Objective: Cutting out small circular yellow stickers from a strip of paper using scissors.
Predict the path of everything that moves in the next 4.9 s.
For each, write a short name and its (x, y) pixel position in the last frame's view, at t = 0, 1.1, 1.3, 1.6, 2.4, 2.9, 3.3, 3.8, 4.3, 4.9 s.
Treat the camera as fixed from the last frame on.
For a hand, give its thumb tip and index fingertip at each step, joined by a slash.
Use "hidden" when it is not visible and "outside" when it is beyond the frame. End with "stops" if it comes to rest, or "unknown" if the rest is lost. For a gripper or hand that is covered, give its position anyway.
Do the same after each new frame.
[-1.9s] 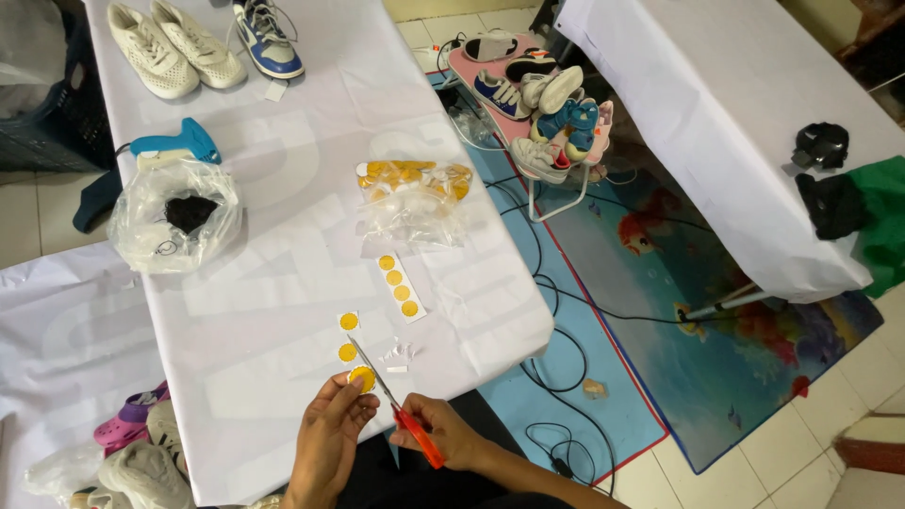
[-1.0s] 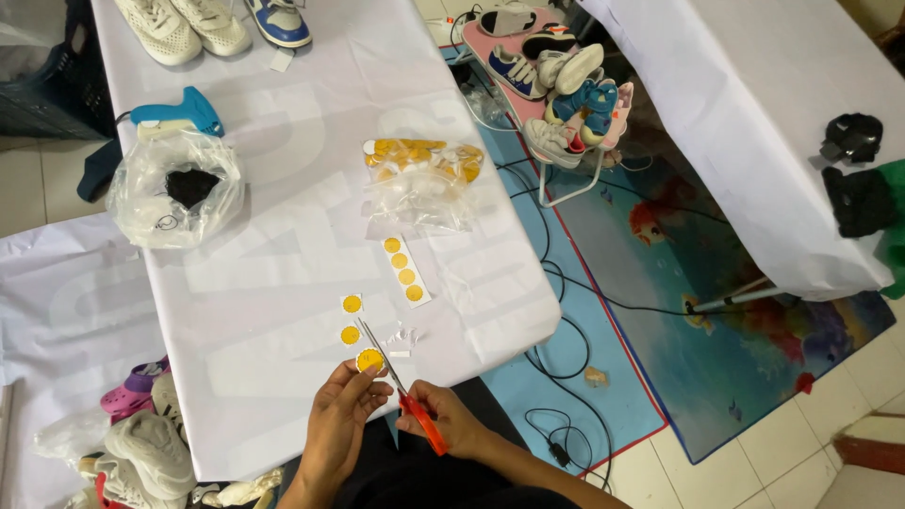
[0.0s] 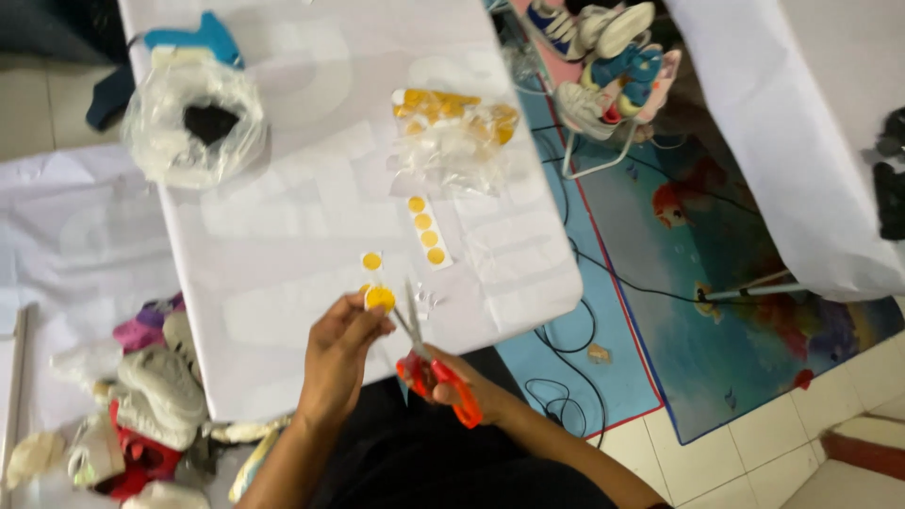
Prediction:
scissors with red-orange handles: (424, 355) (433, 335) (436, 340) (438, 341) (440, 346) (437, 345) (447, 342) (446, 340) (458, 337) (444, 345)
round yellow sticker: (379, 298) (393, 294) (398, 301) (405, 306) (408, 300) (407, 297) (358, 274) (391, 293) (396, 310) (385, 303)
left hand: (381, 309)/(376, 310) (393, 309)/(386, 280) (400, 315)/(388, 285) (404, 318)/(400, 283) (399, 311)/(398, 284) (389, 301)/(393, 277) (347, 285)/(344, 264) (395, 306)/(386, 281) (402, 322)/(385, 285) (375, 315)/(381, 315)
right hand: (436, 391)/(402, 375) (440, 379)/(409, 360) (440, 395)/(414, 360) (448, 402)/(418, 364) (456, 397)/(425, 370) (449, 386)/(422, 369) (455, 384)/(433, 365) (443, 386)/(427, 358) (463, 385)/(438, 356) (445, 388)/(427, 362)

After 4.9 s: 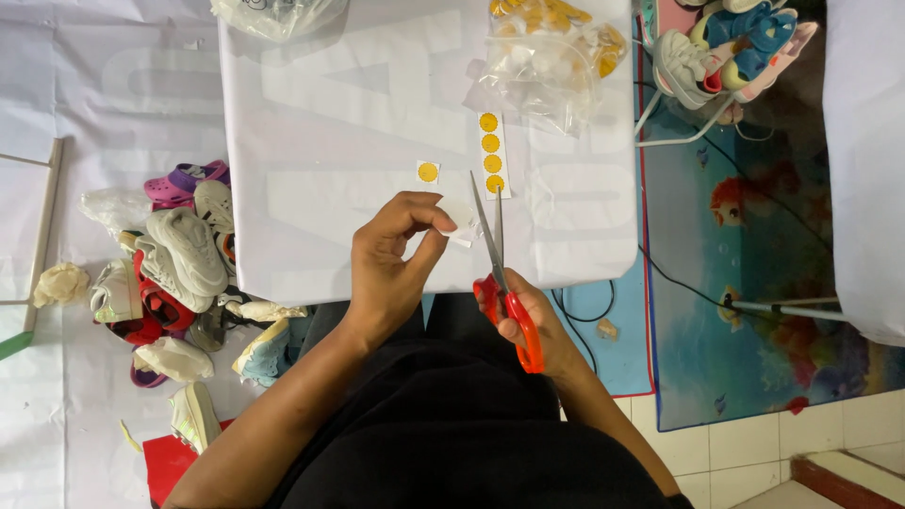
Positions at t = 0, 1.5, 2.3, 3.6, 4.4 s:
scissors with red-orange handles: (501, 280) (497, 283) (502, 287) (515, 292) (513, 296)
round yellow sticker: (455, 219) (470, 235) (474, 247) (490, 262) (489, 266)
left hand: (441, 229)/(450, 231) (468, 251)/(468, 241) (466, 256)/(480, 240) (492, 275)/(500, 255) (486, 276)/(499, 261)
right hand: (496, 323)/(475, 293) (487, 326)/(479, 296) (495, 335)/(476, 295) (518, 360)/(490, 305) (534, 368)/(480, 307)

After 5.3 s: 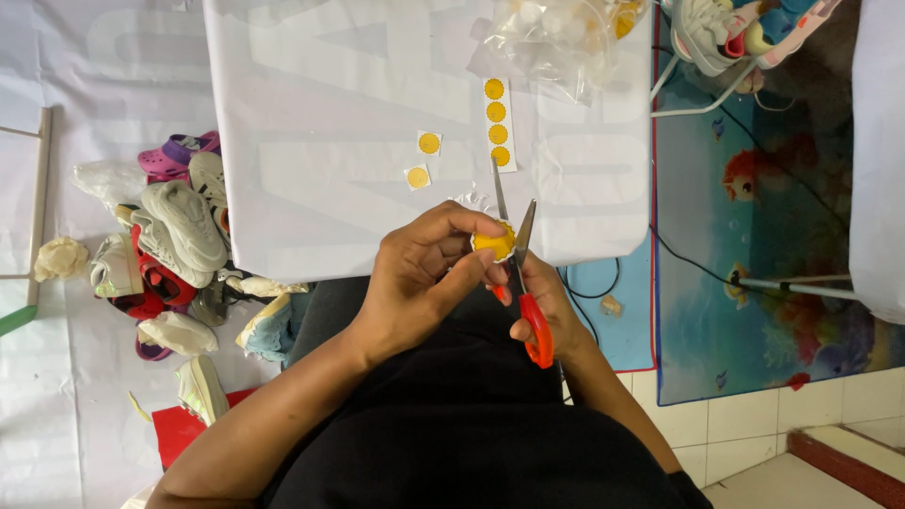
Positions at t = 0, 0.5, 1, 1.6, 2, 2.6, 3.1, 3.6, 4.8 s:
scissors with red-orange handles: (519, 269) (516, 270) (518, 272) (520, 273) (520, 272) (518, 261) (539, 296) (549, 302) (550, 308)
round yellow sticker: (493, 242) (494, 243) (496, 243) (500, 246) (501, 248) (480, 226) (442, 206) (450, 217) (447, 207)
left hand: (489, 259)/(504, 236) (489, 257)/(501, 232) (493, 255)/(505, 233) (493, 257)/(506, 235) (497, 260)/(507, 237) (475, 240)/(484, 214) (423, 201)/(454, 184) (440, 209)/(478, 197) (429, 204)/(476, 183)
right hand: (508, 336)/(493, 284) (499, 330)/(493, 280) (495, 330)/(488, 278) (500, 332)/(488, 278) (501, 332)/(490, 282) (513, 326)/(492, 270) (575, 344)/(542, 340) (571, 352)/(557, 343) (566, 363)/(572, 345)

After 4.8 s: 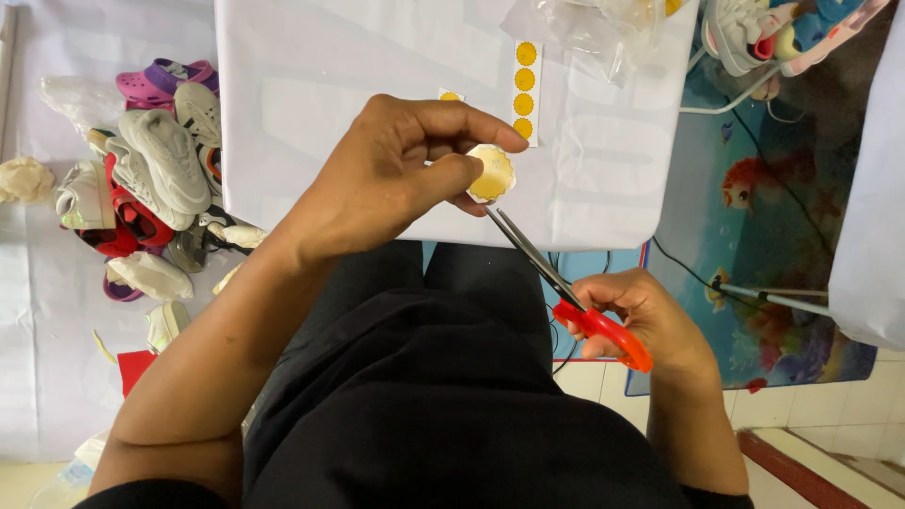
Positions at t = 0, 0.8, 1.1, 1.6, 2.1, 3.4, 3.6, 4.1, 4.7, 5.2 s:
scissors with red-orange handles: (570, 296) (572, 300) (571, 301) (575, 305) (596, 289) (557, 267) (555, 274) (536, 278) (549, 291) (556, 311)
round yellow sticker: (489, 173) (491, 194) (491, 197) (491, 197) (509, 178) (515, 205) (499, 187) (496, 181) (502, 204) (485, 198)
left hand: (471, 167)/(526, 150) (485, 187)/(530, 173) (478, 190)/(531, 179) (475, 188)/(533, 181) (498, 187)/(525, 149) (510, 214)/(512, 181) (498, 200)/(487, 164) (493, 193)/(485, 161) (497, 198)/(519, 152) (475, 197)/(505, 166)
right hand: (584, 354)/(586, 335) (585, 359)/(595, 339) (588, 360)/(599, 339) (593, 374)/(597, 342) (618, 375)/(563, 297) (548, 341)/(521, 282) (543, 349)/(516, 278) (536, 344)/(521, 305) (579, 353)/(534, 329) (605, 376)/(563, 357)

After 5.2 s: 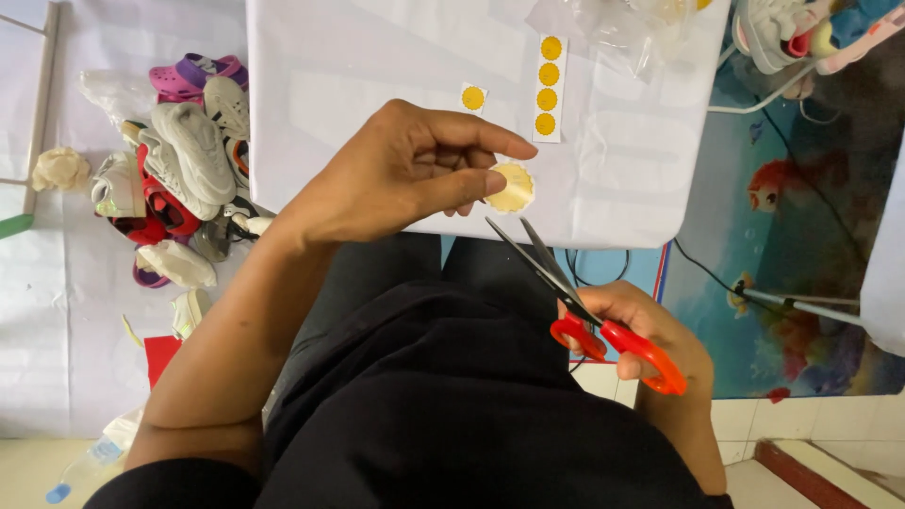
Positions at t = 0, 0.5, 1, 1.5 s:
round yellow sticker: (509, 188) (492, 190) (488, 193) (492, 210)
left hand: (499, 186)/(530, 156) (496, 173)/(515, 176) (493, 171)/(510, 176) (503, 189)/(516, 196)
right hand: (627, 369)/(582, 351) (589, 356)/(575, 337) (588, 348)/(573, 330) (586, 355)/(584, 335)

